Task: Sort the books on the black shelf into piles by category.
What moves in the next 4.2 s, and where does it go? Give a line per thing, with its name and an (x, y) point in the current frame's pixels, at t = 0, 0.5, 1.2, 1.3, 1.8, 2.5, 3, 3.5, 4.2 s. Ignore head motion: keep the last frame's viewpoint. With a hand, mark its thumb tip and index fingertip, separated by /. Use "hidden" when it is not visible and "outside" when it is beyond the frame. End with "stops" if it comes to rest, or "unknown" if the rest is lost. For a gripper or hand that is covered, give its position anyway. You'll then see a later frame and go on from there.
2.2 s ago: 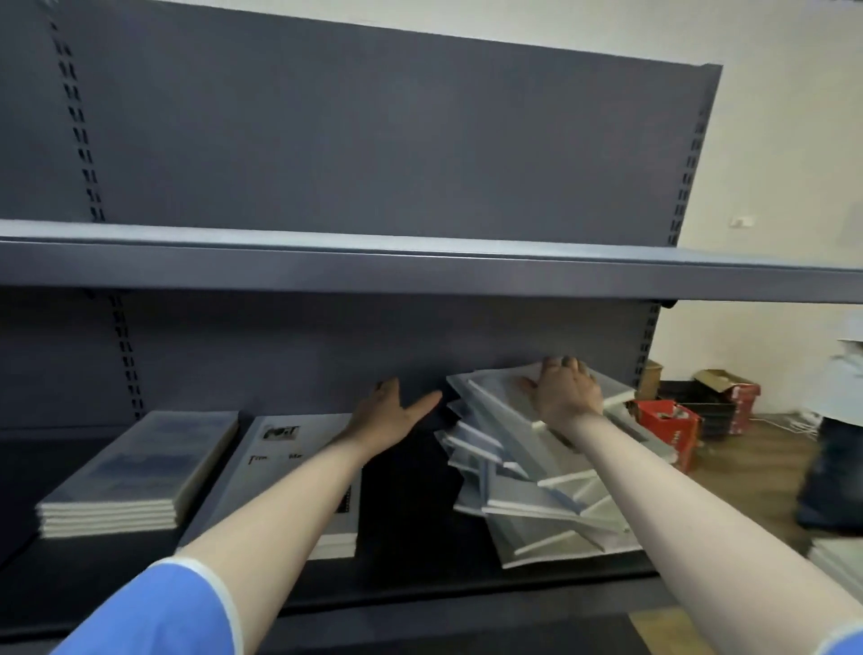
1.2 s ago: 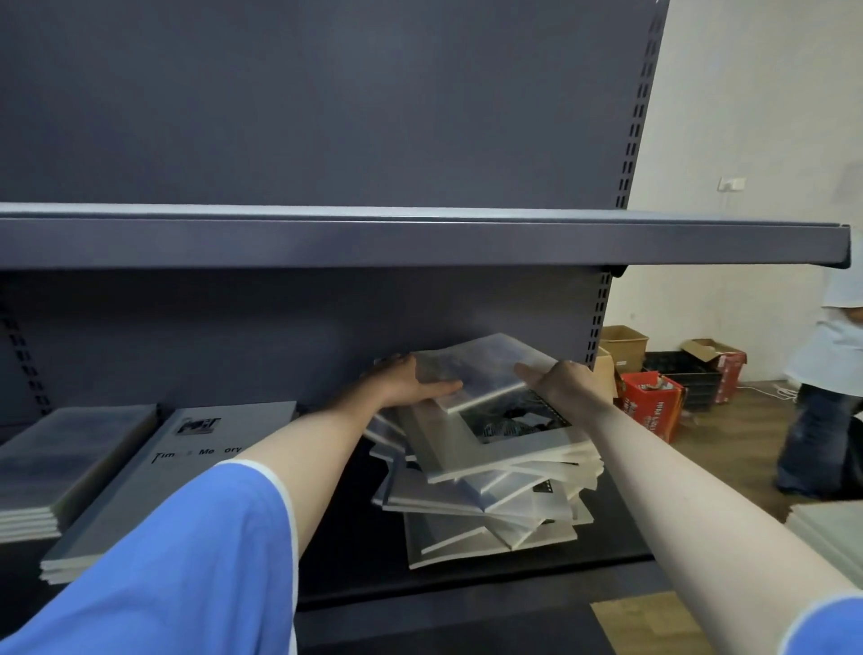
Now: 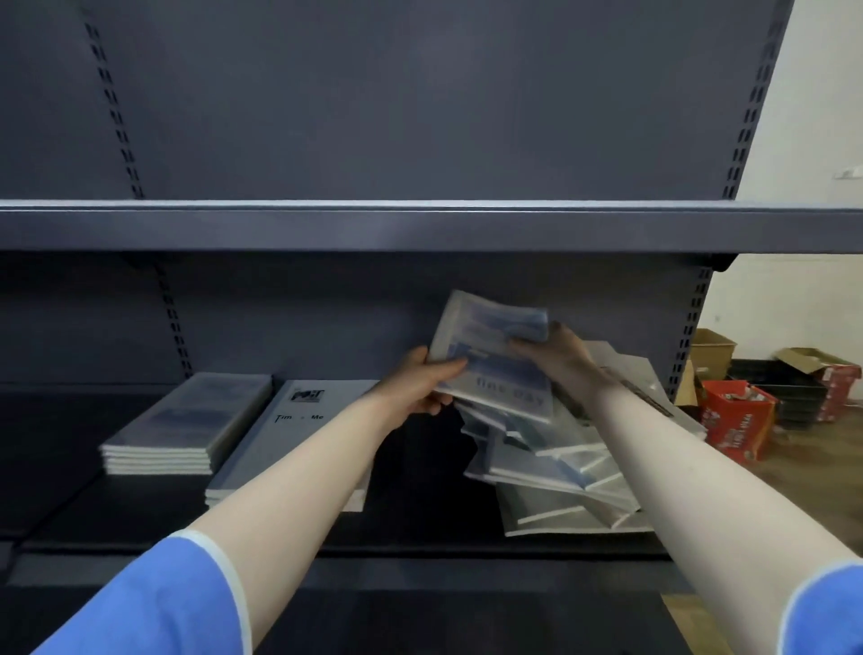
small blue One Day notebook: (492, 355) (316, 377) (177, 413) (175, 418) (180, 418) (201, 407) (195, 405) (184, 405) (184, 405)
left hand: (467, 360)/(458, 363) (279, 383)/(275, 388) (130, 416)/(115, 425) (126, 419)/(103, 429) (134, 427)/(124, 438) (166, 413)/(159, 425) (158, 412)/(159, 422) (167, 398)/(154, 398) (445, 360)/(412, 348)
right hand: (502, 338)/(524, 333) (339, 355)/(362, 350) (210, 392)/(248, 387) (210, 399)/(243, 394) (216, 398)/(254, 401) (236, 383)/(266, 389) (226, 380)/(259, 387) (256, 378)/(289, 357) (541, 351)/(572, 333)

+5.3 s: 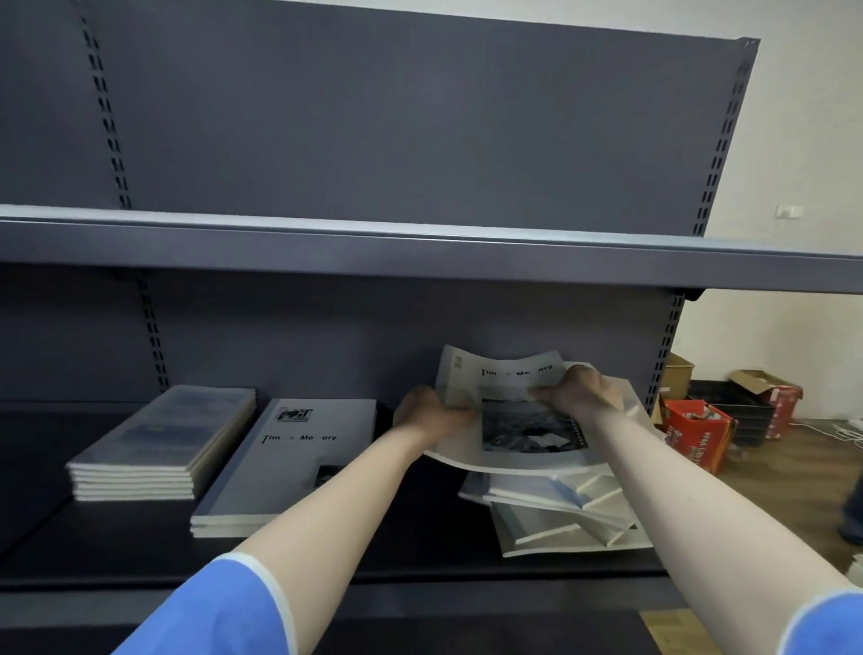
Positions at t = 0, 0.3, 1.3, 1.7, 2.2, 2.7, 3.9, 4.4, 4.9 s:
large Time Memory notebook with landscape photo: (512, 409) (486, 401) (335, 438) (315, 465) (306, 463) (306, 455) (293, 450) stops
small blue One Day notebook: hidden hidden (573, 415) (573, 415) (573, 415) (573, 415) (573, 415) (535, 414) (545, 414)
left hand: (477, 407)/(453, 408) (447, 392)/(426, 386) (292, 438)/(264, 427) (271, 459)/(237, 451) (257, 455)/(230, 463) (252, 441)/(237, 457) (381, 389)/(361, 371) (490, 402)/(470, 421) (515, 421)/(480, 404)
right hand: (532, 385)/(562, 381) (509, 374)/(529, 377) (363, 404)/(392, 396) (351, 432)/(379, 435) (348, 431)/(373, 436) (351, 422)/(373, 427) (459, 362)/(479, 353) (577, 387)/(601, 381) (580, 393)/(619, 403)

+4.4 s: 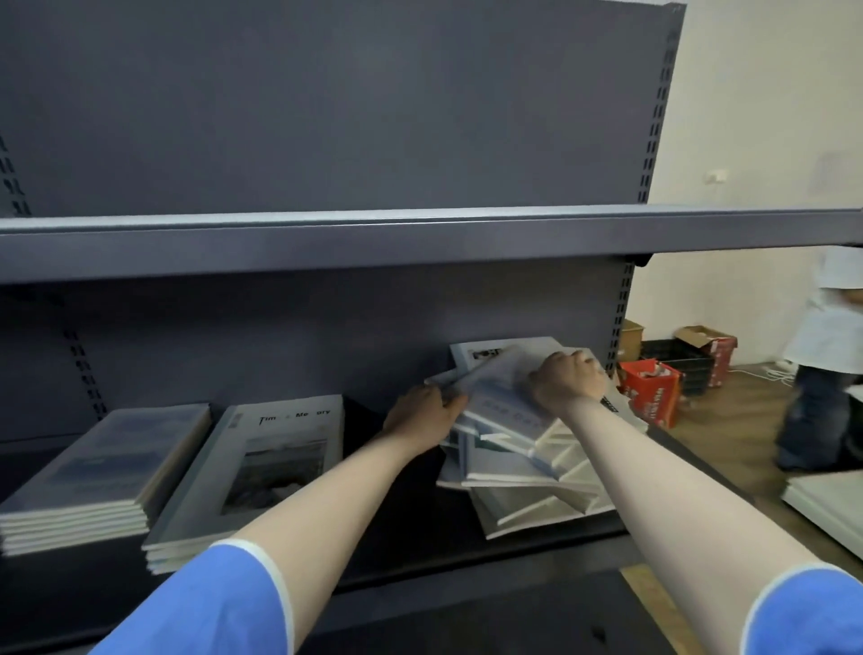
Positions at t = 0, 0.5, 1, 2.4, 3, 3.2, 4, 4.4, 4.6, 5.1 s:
small blue One Day notebook: (506, 393) (515, 392) (512, 397) (180, 438) (141, 464) (136, 462) (138, 451) (111, 452) stops
left hand: (461, 388)/(443, 409) (488, 404)/(451, 391) (497, 406)/(480, 417) (106, 451)/(75, 463) (56, 481)/(16, 495) (46, 470)/(32, 484) (65, 461)/(51, 458) (174, 407)/(135, 392) (268, 386)/(229, 369) (476, 368)/(433, 363)
right hand: (544, 363)/(566, 355) (548, 369)/(585, 373) (530, 366)/(563, 365) (179, 412)/(222, 404) (147, 438)/(208, 421) (146, 436)/(208, 415) (152, 420)/(207, 396) (269, 379)/(304, 349) (357, 359)/(388, 334) (538, 355)/(564, 340)

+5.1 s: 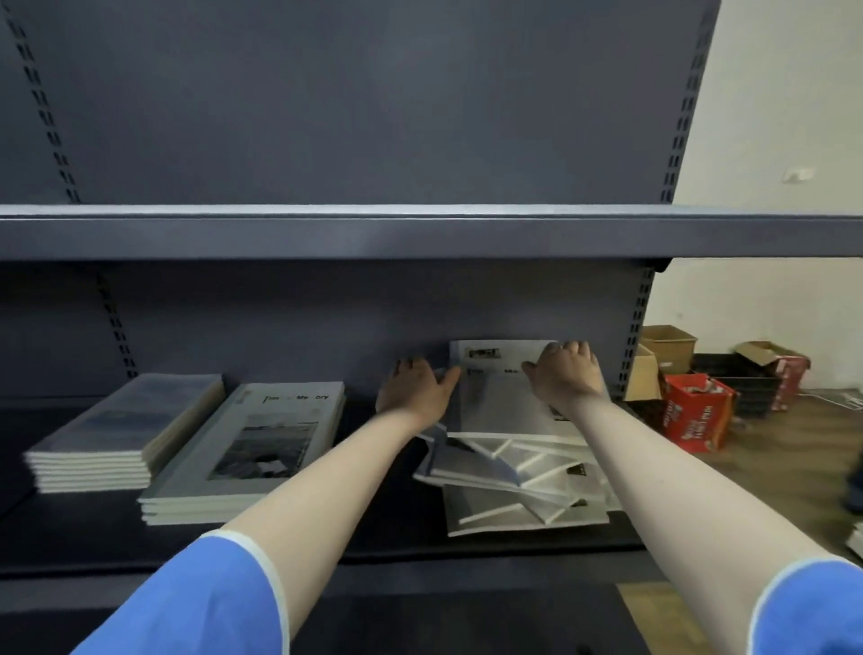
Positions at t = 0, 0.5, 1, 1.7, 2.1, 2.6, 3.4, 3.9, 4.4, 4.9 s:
large Time Memory notebook with two small photos: (506, 389) (519, 389) (507, 387) (395, 364) (308, 381) (272, 441) (261, 437) (264, 438) (269, 437) (251, 435)
left hand: (456, 365)/(420, 357) (503, 397)/(448, 379) (480, 400)/(456, 389) (365, 370)/(352, 370) (275, 389)/(257, 388) (227, 454)/(202, 445) (179, 455)/(184, 440) (183, 455)/(188, 447) (247, 406)/(227, 405) (334, 368)/(322, 359)
right hand: (527, 358)/(560, 344) (556, 376)/(584, 382) (549, 373)/(579, 378) (435, 343)/(467, 339) (350, 359)/(382, 354) (315, 426)/(343, 425) (303, 425)/(343, 411) (304, 435)/(342, 410) (301, 404)/(336, 386) (424, 365)/(451, 353)

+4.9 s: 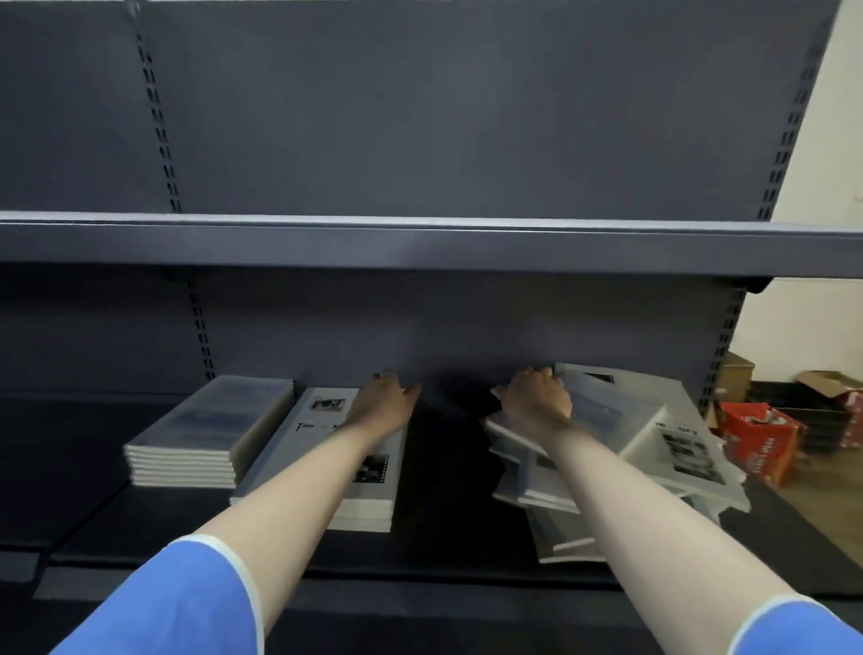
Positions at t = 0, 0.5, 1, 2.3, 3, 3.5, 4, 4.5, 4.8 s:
small blue Moment notebook: (607, 412) (562, 421) (566, 426) (215, 416) (216, 428) (225, 409) (217, 409) stops
left hand: (418, 379)/(400, 369) (519, 396)/(490, 392) (544, 418)/(521, 419) (152, 411)/(131, 431) (160, 424)/(155, 423) (177, 409)/(178, 422) (184, 392)/(169, 379) (392, 402)/(370, 386) (546, 410)/(519, 406)
right hand: (506, 381)/(530, 370) (616, 407)/(643, 404) (605, 405)/(649, 403) (243, 412)/(252, 401) (239, 419)/(262, 422) (250, 402)/(277, 408) (288, 397)/(303, 400) (490, 390)/(521, 381) (609, 393)/(638, 394)

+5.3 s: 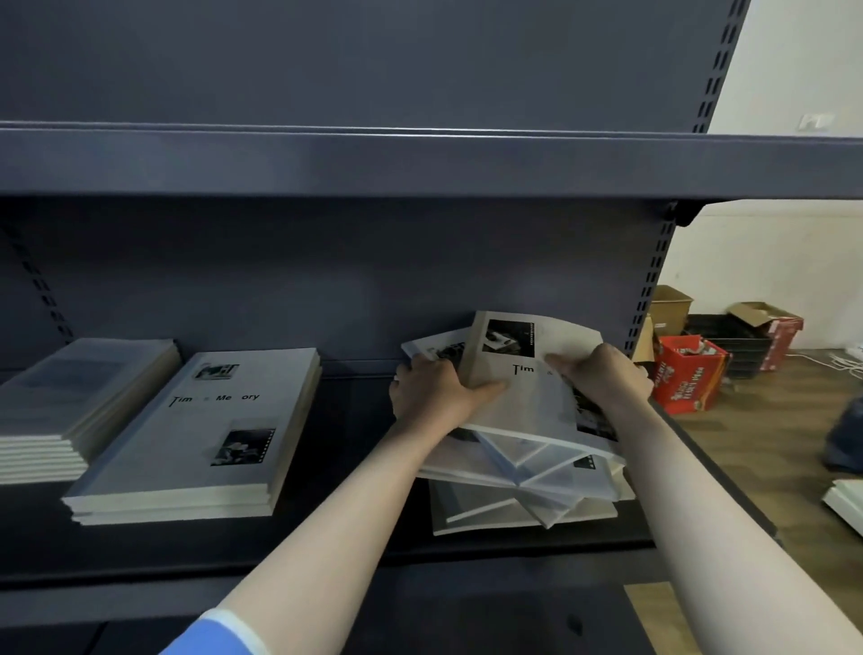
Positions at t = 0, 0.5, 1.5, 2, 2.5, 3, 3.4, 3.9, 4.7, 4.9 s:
large Time Memory notebook with tan spine: (537, 381) (517, 374) (253, 389) (217, 426) (211, 432) (221, 416) (219, 415) (203, 417) stops
small blue One Day notebook: hidden hidden (550, 392) (550, 392) (550, 392) (550, 392) (550, 392) (550, 392) (527, 399) (529, 401)
left hand: (506, 380)/(448, 379) (492, 363)/(450, 355) (162, 368)/(145, 387) (139, 407)/(109, 426) (126, 410)/(120, 420) (140, 396)/(143, 410) (151, 392)/(148, 405) (221, 375)/(208, 366) (462, 359)/(437, 351) (490, 374)/(456, 359)
right hand: (543, 351)/(589, 363) (549, 342)/(582, 333) (283, 356)/(294, 341) (259, 388)/(283, 388) (267, 390)/(295, 391) (276, 376)/(299, 370) (276, 375)/(298, 369) (309, 342)/(339, 330) (559, 361)/(581, 357) (579, 361)/(622, 374)

